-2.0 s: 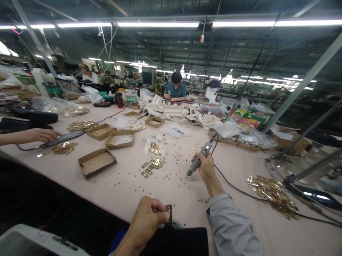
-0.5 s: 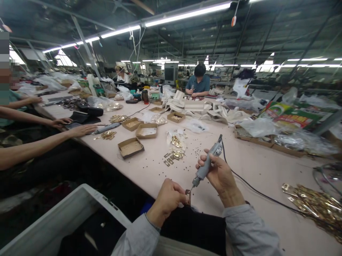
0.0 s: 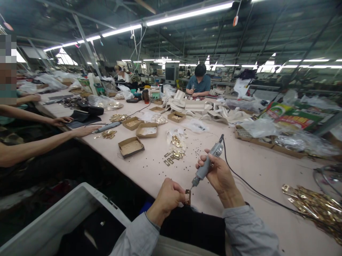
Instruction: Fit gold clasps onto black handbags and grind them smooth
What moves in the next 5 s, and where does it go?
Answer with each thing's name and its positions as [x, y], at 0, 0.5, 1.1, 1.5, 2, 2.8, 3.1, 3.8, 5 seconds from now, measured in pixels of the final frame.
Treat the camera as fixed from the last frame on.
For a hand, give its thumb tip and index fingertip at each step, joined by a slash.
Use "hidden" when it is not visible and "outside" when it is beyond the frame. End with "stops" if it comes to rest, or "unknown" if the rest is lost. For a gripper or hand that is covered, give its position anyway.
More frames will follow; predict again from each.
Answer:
gray electric rotary tool: [208, 161] [209, 162] [209, 162] [210, 162] [212, 161] [211, 164] [211, 171] [248, 159] [225, 158]
right hand: [210, 154]/[208, 151] [209, 155]/[209, 151] [210, 155]/[209, 151] [208, 157]/[211, 151] [209, 160]/[211, 151] [204, 177]/[202, 156] [202, 189]/[196, 165] [253, 153]/[255, 155] [222, 153]/[228, 152]

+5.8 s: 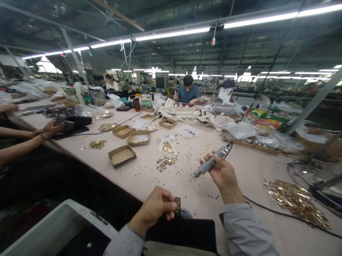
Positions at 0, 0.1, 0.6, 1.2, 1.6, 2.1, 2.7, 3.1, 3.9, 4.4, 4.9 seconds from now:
gray electric rotary tool: [212, 161] [210, 166] [199, 180] [199, 180] [202, 181] [202, 183] [204, 184] [203, 185] [205, 186] [205, 188] [206, 190]
black handbag: [182, 238] [180, 244] outside outside [176, 255] outside outside outside outside stops
left hand: [181, 205]/[176, 207] [180, 205]/[175, 207] [178, 210]/[173, 209] [177, 211]/[174, 208] stops
right hand: [215, 155]/[215, 153] [214, 160]/[212, 156] [201, 172]/[201, 168] [201, 173]/[202, 168] [204, 175]/[205, 170] [204, 176]/[205, 171] [207, 180]/[208, 171] [207, 182]/[207, 172] [209, 189]/[209, 174] [208, 194]/[207, 176] [210, 196]/[209, 177]

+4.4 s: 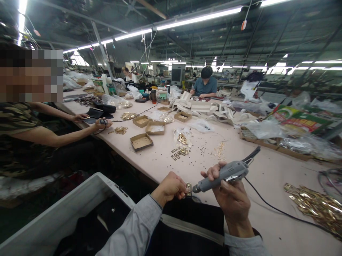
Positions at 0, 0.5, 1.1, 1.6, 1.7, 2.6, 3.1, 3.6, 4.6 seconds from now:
right hand: [225, 181]/[225, 166] [226, 184]/[226, 168] [228, 189]/[226, 170] [228, 191]/[225, 171] [229, 191]/[226, 171] [231, 186]/[228, 169] stops

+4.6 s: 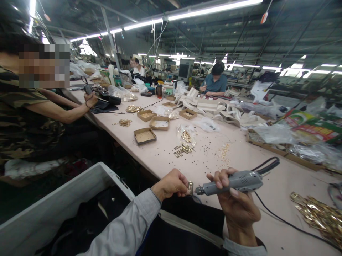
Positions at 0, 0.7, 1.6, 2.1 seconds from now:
gray electric rotary tool: [230, 183] [219, 179] [212, 179] [202, 180]
black handbag: [189, 229] [189, 231] [188, 235] [188, 236]
right hand: [236, 191]/[234, 174] [210, 188]/[213, 172] [201, 201]/[202, 176] [198, 207]/[191, 183]

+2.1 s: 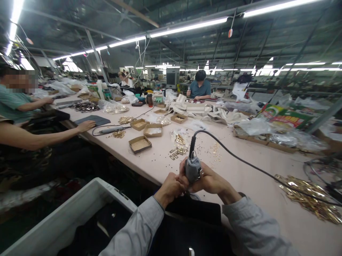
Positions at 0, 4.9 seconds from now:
gray electric rotary tool: [192, 171] [274, 205]
right hand: [191, 193]/[183, 175] [267, 195]/[273, 199]

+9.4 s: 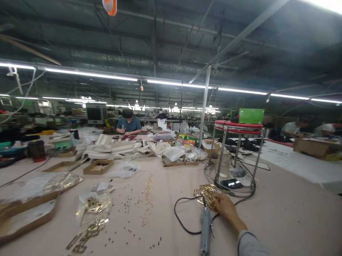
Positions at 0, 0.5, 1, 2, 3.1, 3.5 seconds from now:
right hand: [216, 200]/[214, 200] [216, 197]/[217, 199] outside outside outside outside

